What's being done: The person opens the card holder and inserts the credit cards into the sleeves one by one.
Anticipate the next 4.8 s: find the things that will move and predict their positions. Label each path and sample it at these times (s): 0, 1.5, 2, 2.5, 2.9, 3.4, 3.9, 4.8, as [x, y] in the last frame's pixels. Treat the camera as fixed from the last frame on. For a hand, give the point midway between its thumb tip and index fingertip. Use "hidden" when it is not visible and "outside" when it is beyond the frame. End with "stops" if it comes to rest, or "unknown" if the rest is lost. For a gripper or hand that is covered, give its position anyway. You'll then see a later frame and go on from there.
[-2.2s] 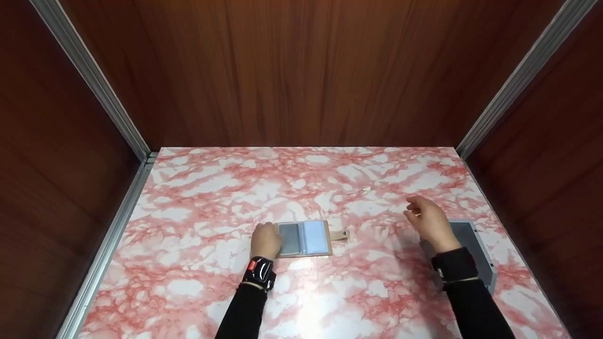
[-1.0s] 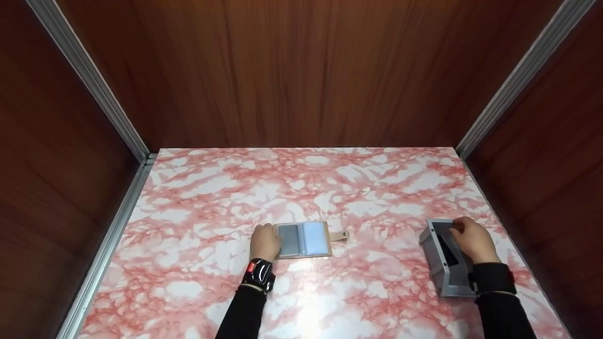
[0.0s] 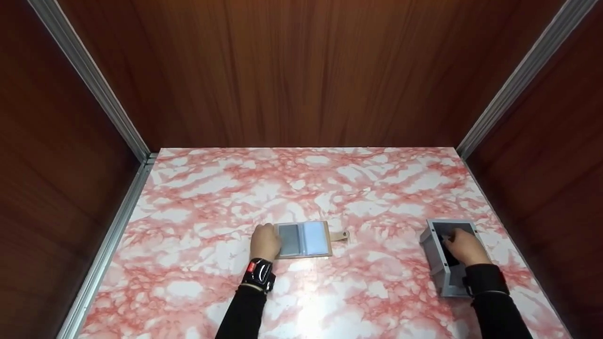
black credit card: [449, 251] hidden [447, 246] [446, 245] [445, 246] [448, 247] [454, 247] [462, 233]

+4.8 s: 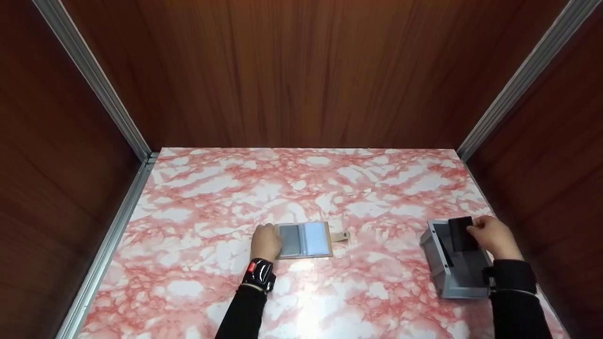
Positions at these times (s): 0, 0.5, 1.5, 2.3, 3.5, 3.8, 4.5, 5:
black credit card: [463, 234] [458, 220] [411, 211] [380, 213] [338, 227] [331, 230] [316, 238] [311, 241]
right hand: [476, 227] [471, 212] [423, 199] [392, 204] [350, 216] [341, 219] [326, 227] [321, 231]

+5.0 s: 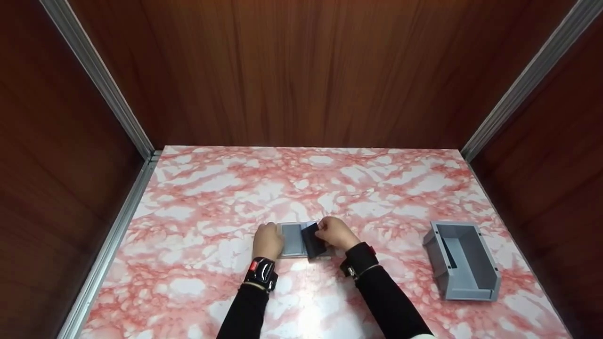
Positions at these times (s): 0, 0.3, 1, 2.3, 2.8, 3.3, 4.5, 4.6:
black credit card: [314, 240] [313, 240] [310, 237] [300, 237] [294, 238] stops
right hand: [323, 230] [323, 230] [321, 227] [312, 230] [309, 230] [308, 229] [334, 222] [339, 221]

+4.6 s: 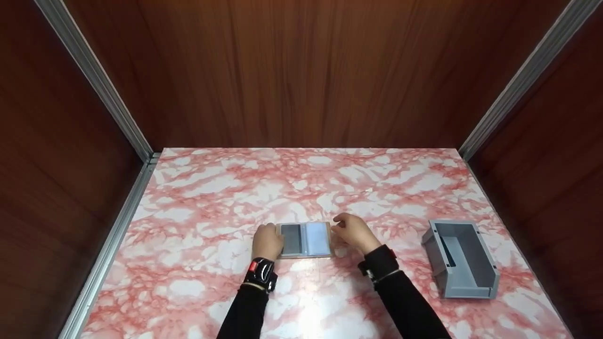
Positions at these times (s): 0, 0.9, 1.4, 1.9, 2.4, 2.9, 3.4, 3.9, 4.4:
right hand: [338, 221] [363, 212] [382, 209] [410, 206] [436, 208] [449, 221] [449, 229] [450, 234] [446, 237]

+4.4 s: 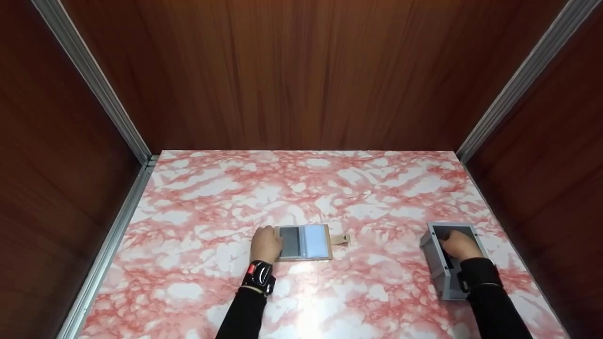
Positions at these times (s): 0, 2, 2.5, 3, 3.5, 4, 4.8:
black credit card: [447, 255] hidden hidden [445, 250] [449, 250] [455, 246] [454, 226]

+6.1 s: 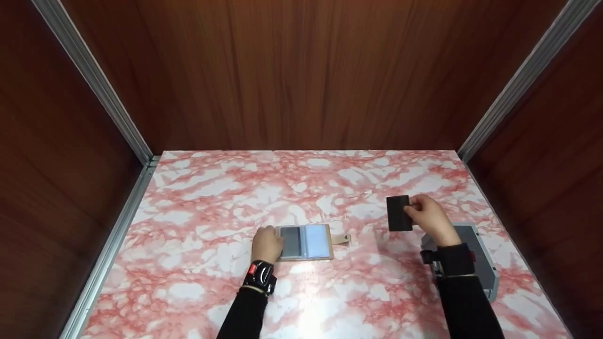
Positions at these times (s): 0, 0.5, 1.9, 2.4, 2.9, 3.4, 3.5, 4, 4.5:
black credit card: [399, 213] [379, 215] [332, 226] [320, 229] [314, 230] [312, 230] [312, 230] [306, 228] [299, 231]
left hand: [285, 234] [285, 235] [291, 221] [307, 218] [309, 219] [310, 220] [310, 221] [303, 220] [297, 222]
right hand: [411, 204] [391, 206] [343, 216] [332, 220] [327, 221] [325, 221] [324, 221] [329, 218] [334, 224]

